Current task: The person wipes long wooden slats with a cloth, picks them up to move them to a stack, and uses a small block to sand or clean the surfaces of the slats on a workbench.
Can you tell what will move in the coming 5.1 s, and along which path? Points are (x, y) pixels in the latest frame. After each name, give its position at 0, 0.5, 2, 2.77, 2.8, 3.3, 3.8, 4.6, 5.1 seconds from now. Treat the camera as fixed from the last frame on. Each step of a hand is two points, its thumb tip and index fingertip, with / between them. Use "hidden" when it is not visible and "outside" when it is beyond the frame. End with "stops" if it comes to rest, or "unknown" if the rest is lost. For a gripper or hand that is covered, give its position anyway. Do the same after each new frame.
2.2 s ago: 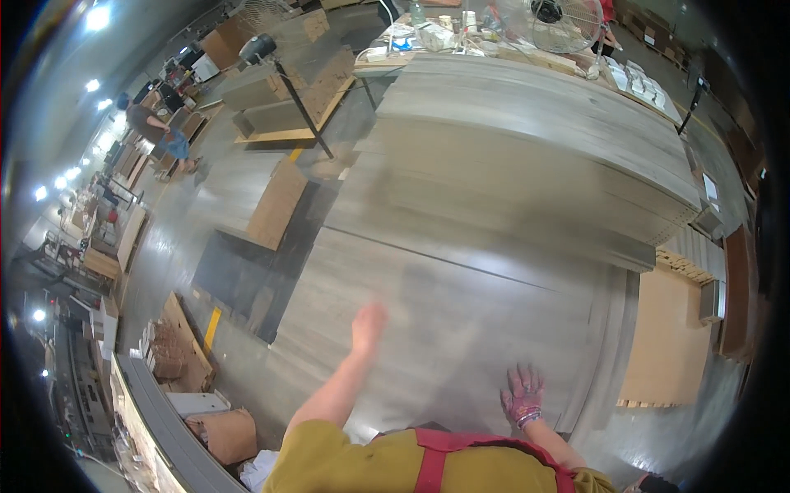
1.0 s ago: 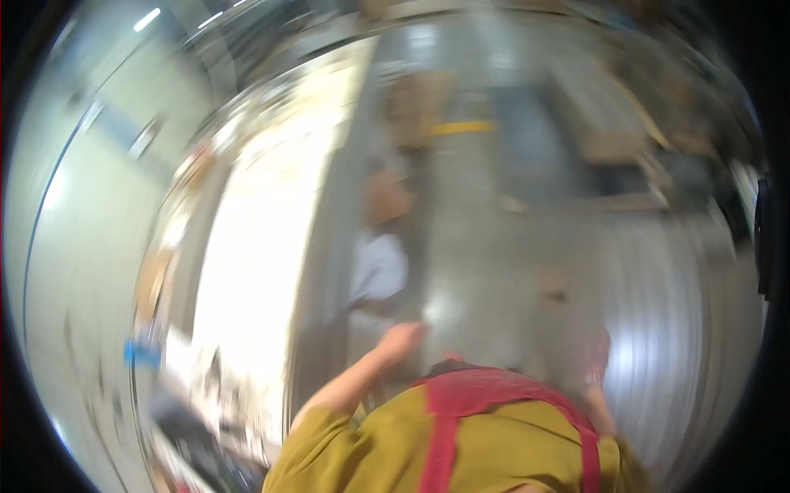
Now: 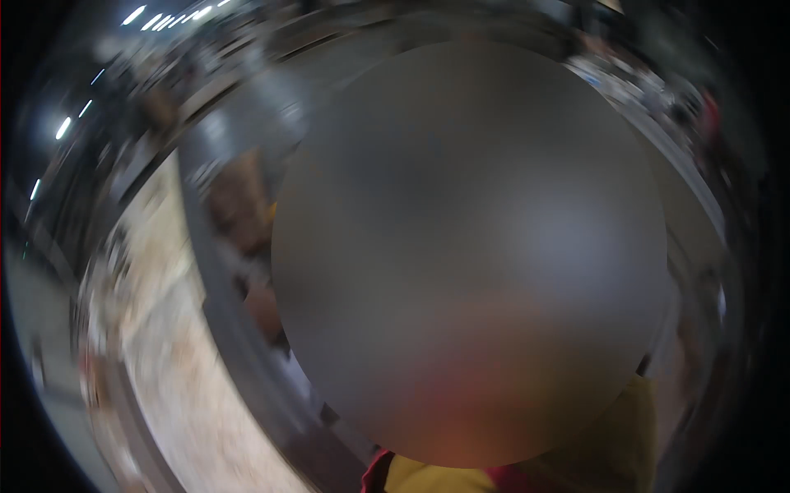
small grey sanding block: hidden hidden (623, 135) (618, 127) (614, 123) (609, 119) (598, 117) (608, 126) (621, 131)
left hand: outside (295, 377)/(259, 363) (628, 139)/(630, 128) (621, 131)/(623, 122) (618, 128)/(620, 120) (613, 124)/(614, 119) (603, 121)/(605, 111) (616, 125)/(612, 120) (628, 134)/(626, 122)
right hand: (424, 368)/(416, 358) (551, 313)/(545, 307) (672, 193)/(680, 178) stops

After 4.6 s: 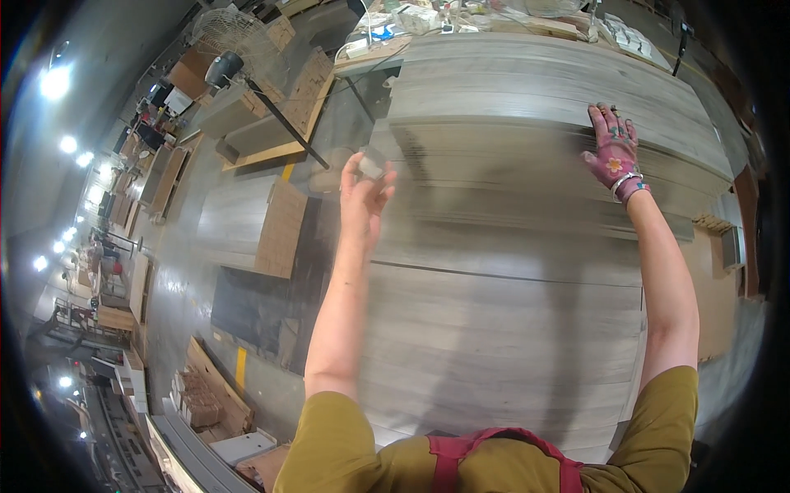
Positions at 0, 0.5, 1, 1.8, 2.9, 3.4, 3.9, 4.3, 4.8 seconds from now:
small grey sanding block: (370, 166) (410, 134) (370, 136) (368, 133) (403, 146) (397, 154) (310, 363) (313, 447) outside
left hand: (369, 171)/(363, 154) (416, 143)/(395, 123) (378, 142)/(359, 136) (377, 140)/(358, 130) (401, 160)/(397, 140) (399, 165)/(391, 148) (308, 363)/(309, 356) (307, 452)/(308, 443) outside
right hand: (591, 156)/(593, 106) (590, 155)/(592, 107) (588, 154)/(592, 107) (587, 153)/(591, 107) (591, 155)/(593, 106) (590, 159)/(591, 111) (572, 202)/(575, 155) (451, 454)/(437, 446) (441, 478)/(434, 466)

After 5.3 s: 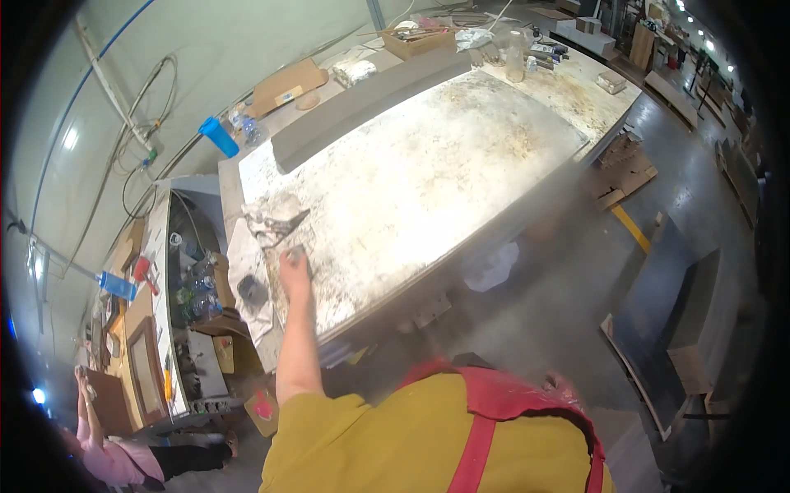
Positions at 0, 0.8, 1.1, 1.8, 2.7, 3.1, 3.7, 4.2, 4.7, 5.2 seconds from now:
small grey sanding block: (296, 255) (476, 166) (484, 159) (451, 130) (531, 127) (534, 117) (555, 115) (556, 119) (566, 115) (439, 132)
bundle of long grey slats: (368, 105) (368, 105) (368, 105) (375, 121) (413, 137) (396, 140) stops
long grey wooden slat: hidden hidden hidden hidden hidden (450, 138) (485, 157) (490, 160) (489, 167) (447, 191)
left hand: (304, 256)/(291, 251) (481, 172)/(468, 160) (431, 130)/(423, 126) (352, 95)/(345, 107) (420, 119)/(410, 102) (452, 166)/(445, 143) (479, 171)/(475, 148) (487, 176)/(480, 152) (495, 182)/(486, 159) (454, 204)/(435, 182)
right hand: (545, 385)/(549, 374) (492, 174)/(476, 158) (489, 162)/(485, 158) (452, 132)/(450, 135) (539, 127)/(528, 129) (543, 116)/(529, 118) (557, 114)/(556, 114) (558, 120)/(558, 118) (570, 116)/(567, 115) (445, 138)/(434, 134)

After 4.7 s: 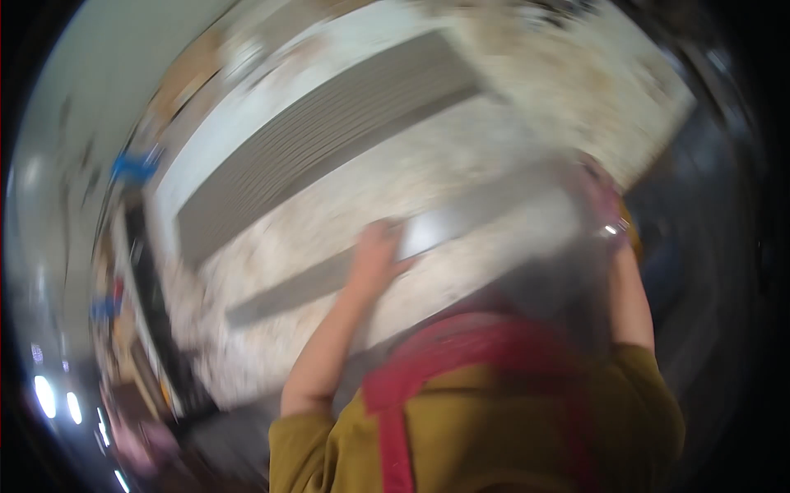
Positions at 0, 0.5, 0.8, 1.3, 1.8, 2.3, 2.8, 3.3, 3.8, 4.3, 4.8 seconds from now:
small grey sanding block: (571, 160) (312, 214) (231, 340) (236, 249) (569, 128) (552, 134) (429, 157) (233, 350) (287, 210) (429, 210) (529, 107)
long grey wooden slat: (407, 238) (404, 227) (422, 212) (408, 224) (405, 223) (394, 232) (407, 249) (418, 259) (427, 243) (413, 289) (432, 285)
left hand: (411, 262)/(405, 224) (345, 297)/(321, 268) (355, 294)/(335, 264) (349, 293)/(337, 274) (380, 258)/(366, 228) (366, 274)/(355, 243) (377, 285)/(362, 255) (339, 299)/(337, 273) (362, 294)/(353, 274) (339, 329)/(335, 317) (315, 214)/(286, 181)
right hand: (576, 171)/(574, 156) (319, 229)/(308, 213) (235, 338)/(231, 333) (241, 254)/(233, 238) (574, 126)/(574, 119) (555, 144)/(558, 132) (427, 169)/(420, 147) (239, 348)/(238, 346) (293, 217)/(290, 200) (434, 213)/(438, 196) (534, 109)/(529, 104)

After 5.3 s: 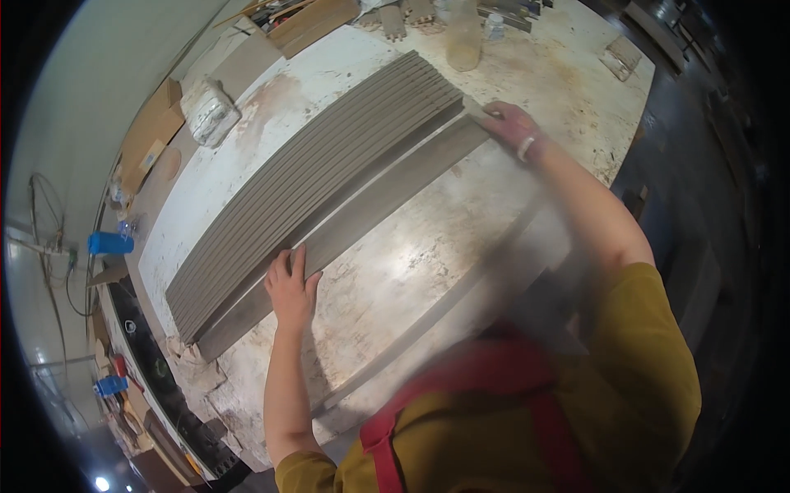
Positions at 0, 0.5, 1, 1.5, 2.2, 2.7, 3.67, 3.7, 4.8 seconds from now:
small grey sanding block: (476, 112) (436, 143) (308, 303) (221, 368) (245, 284) (505, 104) (460, 139) (424, 161) (342, 233)
long grey wooden slat: (342, 229) (320, 287) (302, 304) (300, 313) (310, 304) (347, 254) (335, 280) stops
left hand: (318, 276)/(301, 249) (368, 279)/(337, 245) (210, 367)/(199, 357) (301, 324)/(277, 304) (283, 332)/(284, 329) (319, 316)/(296, 289) (329, 316)/(308, 292) (335, 313)/(315, 290) (199, 380)/(185, 379)
right hand: (484, 124)/(484, 114) (445, 146)/(437, 129) (315, 309)/(310, 291) (224, 364)/(214, 357) (249, 292)/(241, 267) (504, 102)/(507, 92) (464, 150)/(451, 132) (431, 165)/(414, 146) (347, 241)/(344, 219)

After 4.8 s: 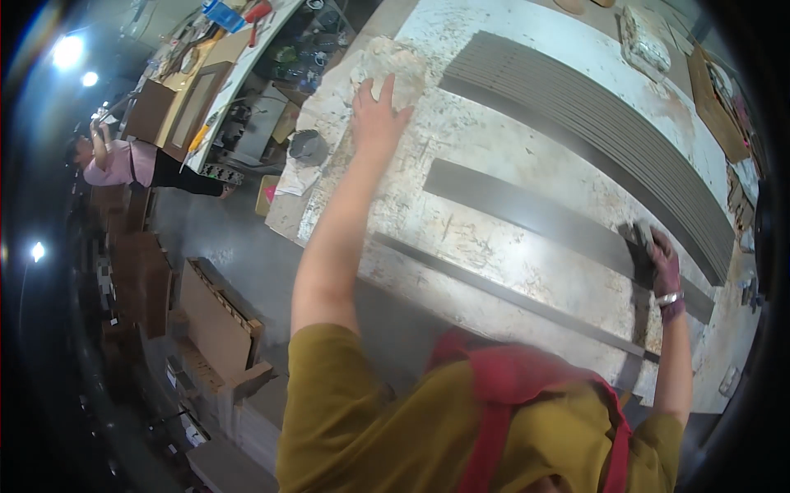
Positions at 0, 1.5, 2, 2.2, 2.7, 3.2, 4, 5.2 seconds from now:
small grey sanding block: (646, 237) (641, 247) (645, 246) (645, 248) (644, 246) (643, 245) (642, 244) (690, 296)
small thin applicator stick: hidden (300, 102) (299, 144) (311, 145) (291, 146) (356, 161) (498, 207) (536, 214)
left hand: (399, 102)/(389, 83) (291, 103)/(296, 100) (292, 141)/(295, 142) (304, 141)/(304, 143) (286, 139)/(283, 140) (362, 132)/(361, 132) (494, 201)/(488, 197) (529, 202)/(526, 198)
right hand: (652, 249)/(648, 231) (653, 251)/(644, 242) (657, 249)/(648, 238) (658, 250)/(650, 239) (659, 249)/(649, 238) (651, 249)/(647, 239) (657, 247)/(647, 238) (700, 306)/(692, 285)

